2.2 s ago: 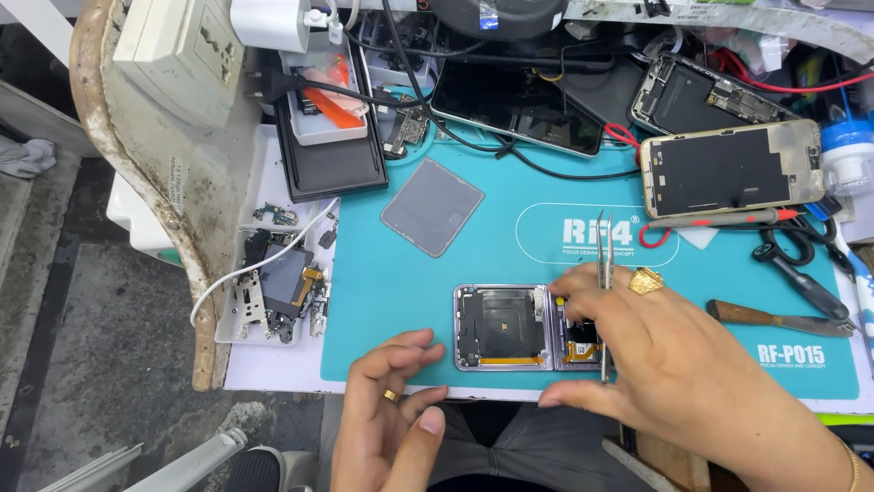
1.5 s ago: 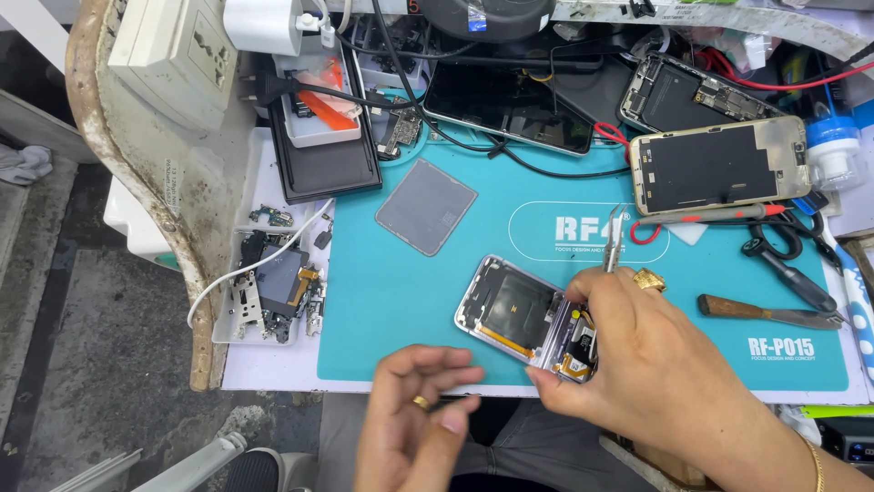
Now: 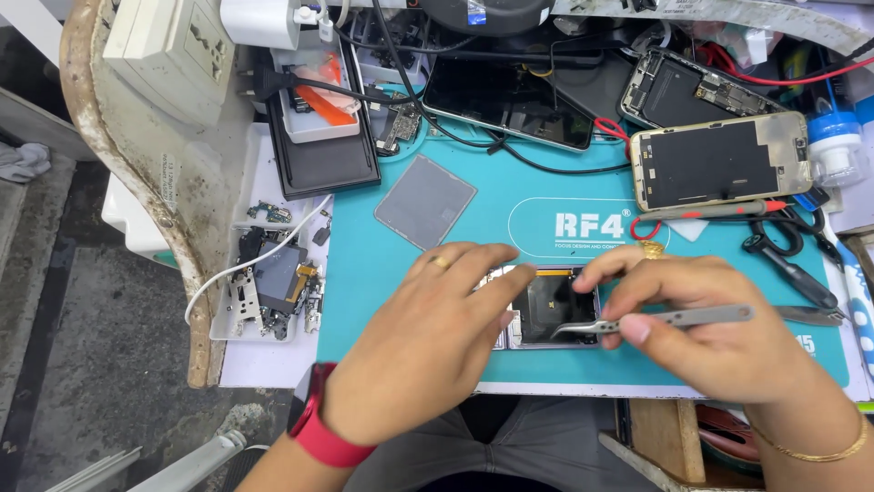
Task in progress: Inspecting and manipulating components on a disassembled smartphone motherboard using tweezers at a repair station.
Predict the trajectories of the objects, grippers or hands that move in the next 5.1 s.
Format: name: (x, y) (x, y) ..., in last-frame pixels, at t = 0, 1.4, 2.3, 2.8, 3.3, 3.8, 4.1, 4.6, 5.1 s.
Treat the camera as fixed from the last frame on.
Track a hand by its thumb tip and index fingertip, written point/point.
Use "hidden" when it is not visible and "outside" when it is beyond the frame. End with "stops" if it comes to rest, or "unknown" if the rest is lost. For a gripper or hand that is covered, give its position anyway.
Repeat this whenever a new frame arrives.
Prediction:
curved metal tweezers: (655, 320) (621, 325) (624, 324) (630, 326) (635, 320) (637, 322) (658, 302) (652, 307) (648, 301)
left hand: (493, 310)/(530, 273) (493, 338)/(500, 293) stops
right hand: (621, 316)/(608, 328) (587, 325)/(576, 339) (583, 324)/(580, 337) (590, 327)/(582, 337) (590, 333)/(585, 339) (595, 346)/(590, 337) (618, 331)/(609, 328) (612, 335)/(591, 327) (606, 328)/(588, 326)

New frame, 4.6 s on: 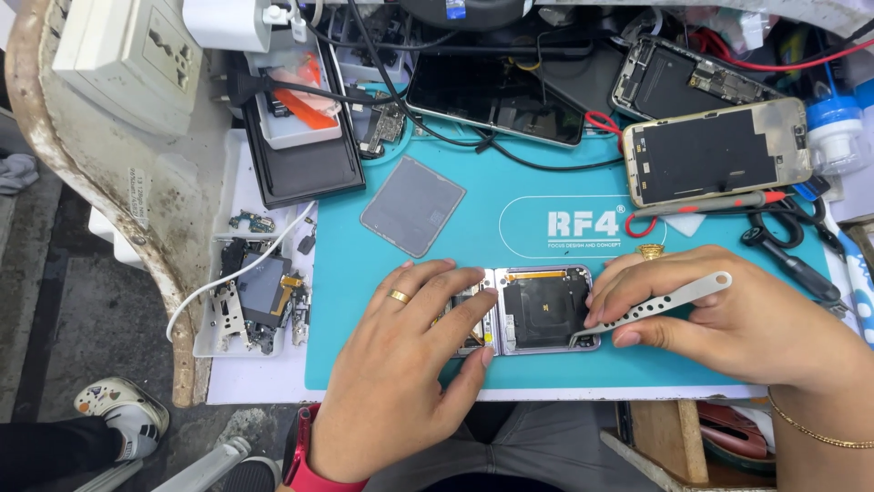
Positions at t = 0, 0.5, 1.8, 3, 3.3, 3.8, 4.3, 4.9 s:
curved metal tweezers: (651, 307) (647, 302) (648, 318) (650, 338) (654, 343) (665, 340) (637, 349) (653, 336)
right hand: (611, 338)/(589, 330) (604, 332)/(586, 329) (600, 340)/(616, 353) (597, 350)/(614, 362) (602, 357)/(615, 363) (613, 353)/(624, 363) (585, 359)/(596, 371) (606, 352)/(605, 357)

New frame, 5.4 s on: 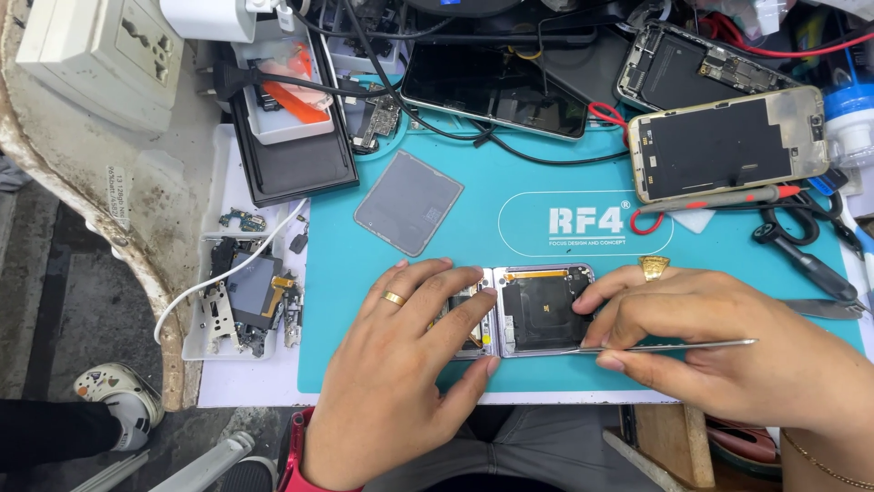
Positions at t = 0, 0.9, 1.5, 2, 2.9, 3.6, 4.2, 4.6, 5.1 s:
curved metal tweezers: (658, 347) (657, 343) (661, 345) (634, 354) (665, 326) (668, 317) (671, 315) (670, 309) (651, 318)
right hand: (603, 363)/(603, 372) (602, 363)/(614, 366) (610, 363)/(615, 369) (581, 363)/(597, 376) (611, 344)/(607, 337) (611, 333)/(614, 347) (608, 325)/(605, 344) (607, 321)/(594, 335) (580, 318)/(594, 341)

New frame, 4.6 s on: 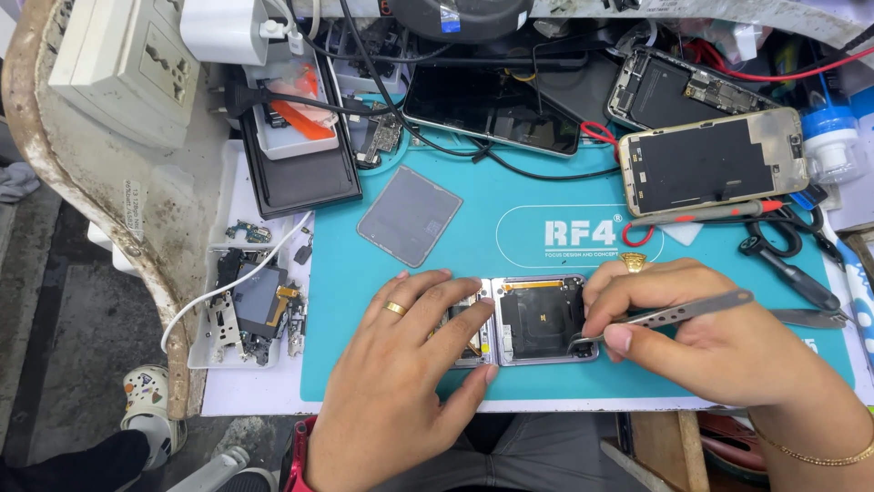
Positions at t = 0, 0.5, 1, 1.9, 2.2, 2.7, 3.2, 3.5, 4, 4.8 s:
curved metal tweezers: (661, 318) (644, 327) (636, 317) (601, 320) (599, 322) (634, 318) (705, 304) (670, 319) (652, 334) (679, 306)
left hand: (493, 361)/(490, 307) (494, 362)/(491, 306) (491, 362)/(489, 309) (490, 365)/(487, 309) (489, 365)/(490, 309) (489, 363)/(490, 311) (490, 362)/(488, 309) (493, 360)/(491, 308) (493, 360)/(491, 308) (565, 421)/(587, 381)
right hand: (601, 330)/(589, 343) (576, 327)/(590, 349) (578, 329)/(573, 323) (548, 305)/(537, 291) (544, 309)/(534, 299) (570, 308)/(559, 301) (639, 319)/(609, 297) (622, 340)/(621, 344) (604, 353)/(600, 354) (634, 326)/(626, 326)

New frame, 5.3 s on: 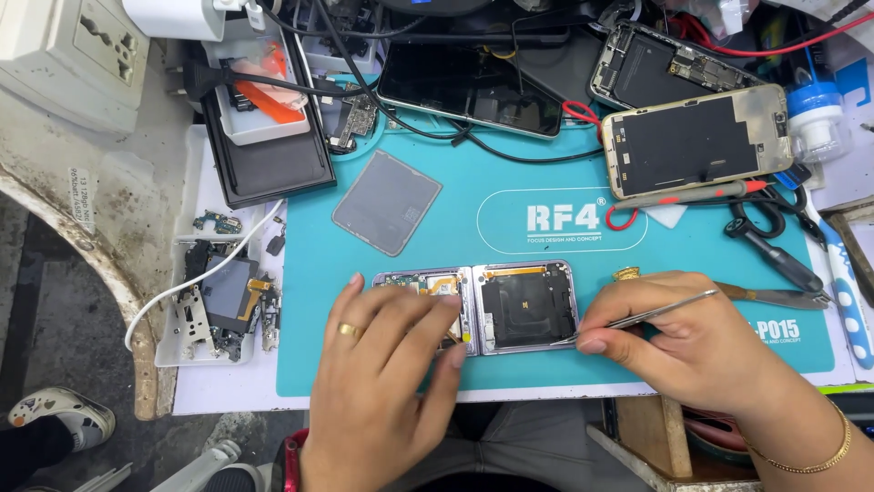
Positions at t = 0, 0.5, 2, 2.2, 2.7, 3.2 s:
curved metal tweezers: (635, 317) (632, 329) (629, 342) (695, 288) (714, 285) (681, 295)
left hand: (458, 344)/(456, 308) (501, 360)/(482, 290) (502, 362)/(480, 290) (500, 362)/(479, 284) (499, 357)/(470, 276) (498, 355)/(471, 280)
right hand: (584, 339)/(585, 341) (581, 347)/(580, 351) (571, 358)/(570, 356) (645, 300)/(627, 306) (647, 287)/(644, 280) (612, 279)/(635, 283)

